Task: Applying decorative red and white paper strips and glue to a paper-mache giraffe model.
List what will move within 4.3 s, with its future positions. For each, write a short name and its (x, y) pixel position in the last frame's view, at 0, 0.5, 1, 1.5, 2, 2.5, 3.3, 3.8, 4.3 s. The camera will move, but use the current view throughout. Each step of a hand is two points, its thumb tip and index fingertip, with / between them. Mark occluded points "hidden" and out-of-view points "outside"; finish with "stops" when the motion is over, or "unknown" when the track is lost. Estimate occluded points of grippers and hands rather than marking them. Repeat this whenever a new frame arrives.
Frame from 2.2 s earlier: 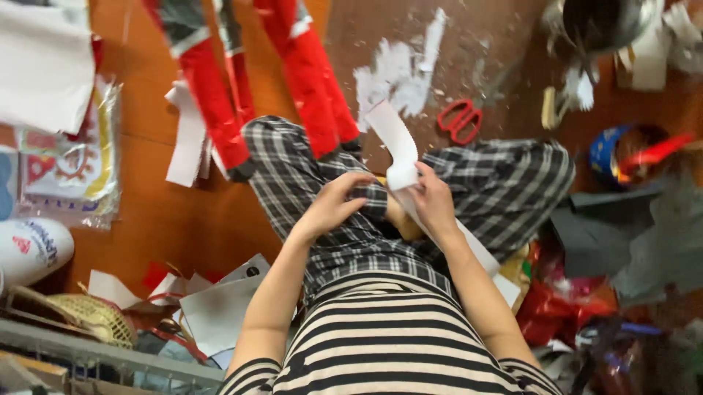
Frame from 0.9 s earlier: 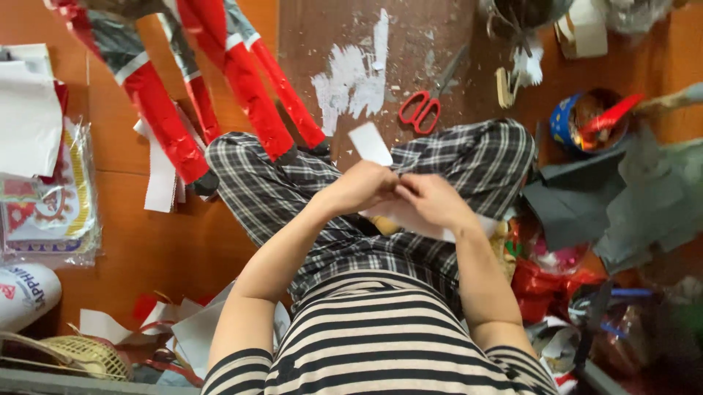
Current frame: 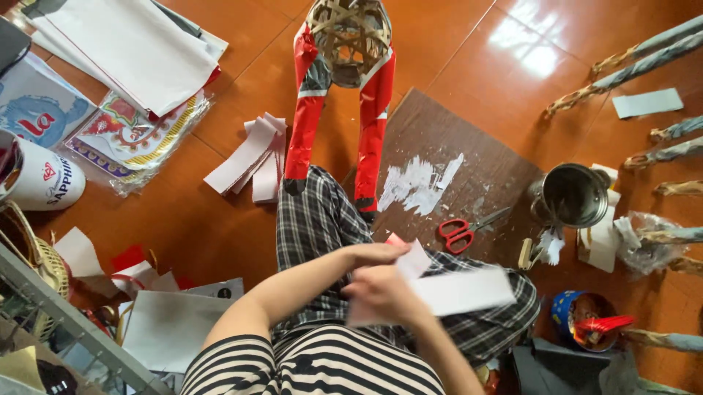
red and white paper strip: (445, 294) (407, 289) (413, 245) (450, 201) (443, 194) (441, 197) (439, 201) (440, 191) (436, 197)
red and white paper strip: (409, 258) (386, 246) (428, 267) (444, 231) (463, 189) stops
thin glue stick: hidden hidden hidden (591, 230) (590, 216) (541, 212) (432, 231) (423, 256) (463, 190)
left hand: (407, 246)/(405, 266) (406, 303)/(419, 290) (432, 236)/(442, 217) (420, 227)/(420, 214) (418, 220)/(416, 211) (414, 227)/(416, 220) (411, 231)/(416, 232) (418, 218)/(426, 223) (413, 228)/(420, 231)
right hand: (353, 290)/(366, 290) (310, 298)/(308, 301) (442, 246)/(448, 244) (524, 182)/(523, 183) (582, 252)/(588, 246) (534, 235)/(533, 227) (439, 270)/(438, 252) (431, 295)/(431, 285) (460, 220)/(463, 205)

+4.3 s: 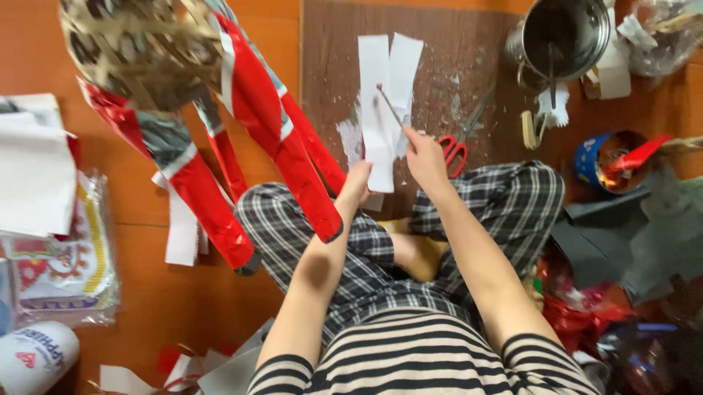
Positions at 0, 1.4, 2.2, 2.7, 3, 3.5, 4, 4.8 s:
woven bamboo giraffe model with red legs: (165, 77) (165, 77) (165, 77) (165, 77) (165, 77) (165, 77) (165, 77) (156, 110)
red and white paper strip: (377, 115) (370, 121) (378, 133) (412, 153) (378, 231) (281, 300) (164, 178) (150, 193)
thin glue stick: (392, 110) (392, 73) (530, 74) hidden hidden hidden hidden hidden
left hand: (372, 163)/(381, 160) (367, 162)/(375, 158) (380, 171)/(382, 180) (395, 163)/(405, 155) (332, 265)/(364, 211) (217, 309)/(214, 293) (137, 213)/(141, 214) (122, 216)/(114, 208)
right hand: (407, 143)/(402, 125) (400, 105)/(396, 87) (531, 66)/(519, 66) (426, 190)/(414, 181) (417, 234)/(413, 222) (356, 301)/(339, 289) (184, 165)/(185, 164) (202, 162)/(193, 165)

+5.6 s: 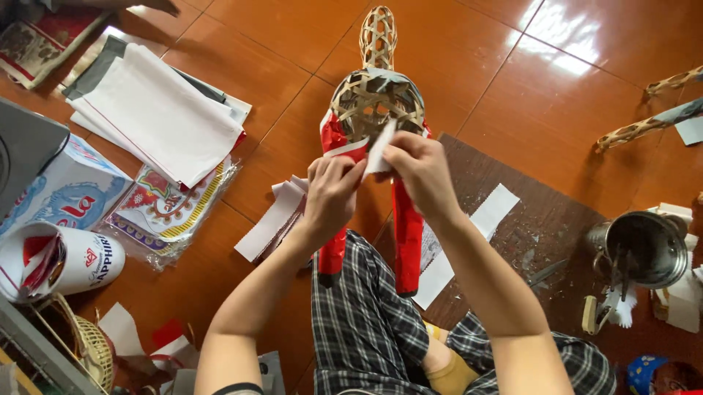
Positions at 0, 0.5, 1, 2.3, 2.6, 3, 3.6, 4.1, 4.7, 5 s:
woven bamboo giraffe model with red legs: (376, 123) (381, 129) (382, 133) (387, 141) (382, 136) (379, 143) (384, 137) (386, 142) (383, 140) (384, 135)
red and white paper strip: (376, 154) (332, 146) (343, 153) (347, 163) (343, 162) (341, 168) (347, 158) (351, 166) (349, 162) (352, 157)
left hand: (354, 182)/(361, 164) (313, 141)/(319, 141) (320, 136)/(327, 132) (334, 115)/(343, 132) (304, 154)/(323, 132) (333, 173)/(307, 144) (346, 266)/(334, 222) (357, 273)/(342, 224) (351, 270)/(337, 222) (313, 266)/(324, 264)
right hand: (387, 150)/(379, 155) (376, 155)/(377, 134) (364, 161)/(373, 132) (362, 162)/(374, 127) (358, 154)/(371, 119) (350, 152)/(369, 117) (419, 236)/(437, 207) (400, 276)/(407, 250) (399, 273)/(408, 245) (444, 281)/(445, 254)

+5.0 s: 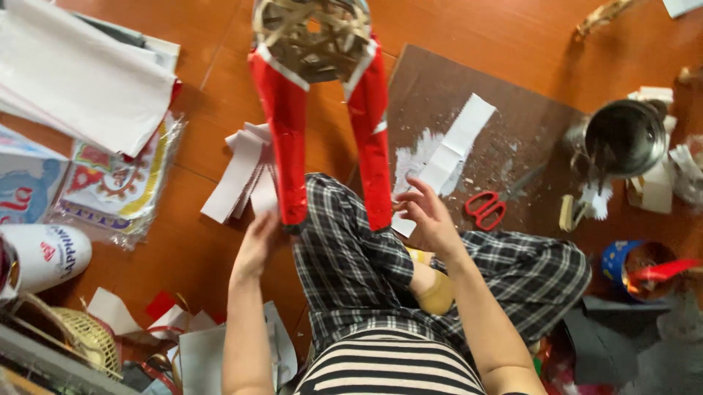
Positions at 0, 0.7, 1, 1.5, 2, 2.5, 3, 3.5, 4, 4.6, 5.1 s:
thin glue stick: hidden (623, 143) (626, 145) (593, 154) (583, 151) (467, 118) (448, 168) (456, 225) (441, 238) (469, 129) (475, 118)
left hand: (276, 219)/(290, 214) (426, 207)/(421, 189) (428, 202)/(420, 182) (433, 196)/(427, 196) (430, 195)/(426, 193) (435, 201)/(429, 194) (427, 209)/(430, 209) (430, 197)/(438, 194) (431, 193)/(442, 191) (428, 216)/(438, 215) (425, 217)/(434, 217)
right hand: (409, 206)/(409, 179) (589, 161)/(596, 156) (615, 168)/(623, 155) (572, 185)/(582, 173) (563, 188)/(557, 179) (482, 159)/(476, 138) (460, 212)/(457, 190) (466, 273)/(464, 254) (459, 284)/(455, 267) (474, 168)/(472, 150) (476, 158)/(476, 136)

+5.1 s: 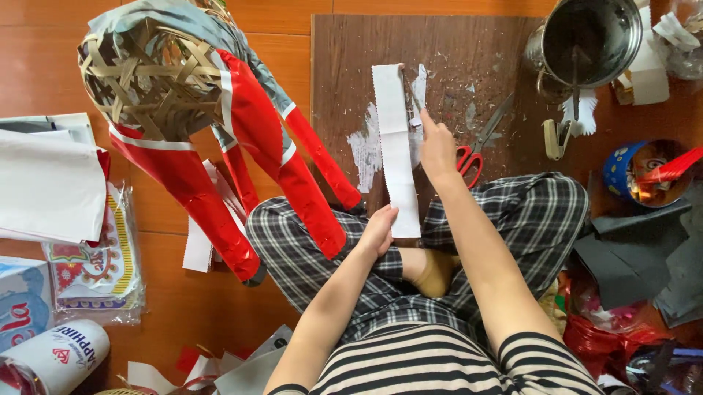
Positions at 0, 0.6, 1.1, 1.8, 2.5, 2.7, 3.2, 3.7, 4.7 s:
woven bamboo giraffe model with red legs: (174, 108) (174, 108) (174, 108) (174, 108) (174, 108) (174, 108) (198, 137) (172, 158) (191, 154)
red and white paper strip: (157, 157) (157, 157) (157, 157) (157, 157) (157, 157) (157, 157) (181, 183) (156, 211) (173, 205)
red and white paper strip: (395, 150) (397, 153) (397, 156) (338, 149) (252, 181) (253, 177) (278, 182) (244, 174) (277, 148)
thin glue stick: (412, 91) (494, 43) hidden hidden hidden hidden hidden hidden hidden
left hand: (397, 208)/(407, 204) (404, 210)/(412, 204) (408, 199)/(407, 175) (299, 150)/(312, 137) (272, 174)/(282, 152) (268, 173)/(275, 151) (244, 186)/(250, 156) (270, 183)/(249, 156) (310, 194)/(233, 172)
right hand: (427, 133)/(419, 110) (472, 96)/(475, 83) (525, 135)/(500, 130) (373, 147)/(360, 134) (252, 197)/(262, 188) (257, 200)/(261, 195) (280, 209)/(291, 176) (302, 178)/(281, 154) (288, 127)/(279, 117)

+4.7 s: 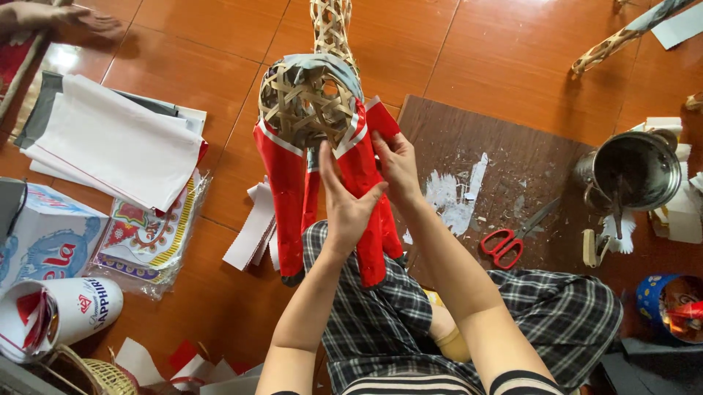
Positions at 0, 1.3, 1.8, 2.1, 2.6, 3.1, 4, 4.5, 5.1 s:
red and white paper strip: (368, 143) (350, 164) (351, 161) (362, 167) (369, 164) (365, 165) (355, 165) stops
left hand: (385, 184)/(338, 144) (372, 189)/(331, 147) (369, 184)/(328, 144) (370, 187)/(334, 154) stops
right hand: (377, 133)/(371, 125) (348, 134)/(334, 125) (365, 126)/(356, 121) (367, 133)/(352, 126) (378, 135)/(361, 129) (372, 129)/(356, 121) (357, 138)/(361, 127) (353, 134)/(353, 126) (360, 119)/(348, 116)

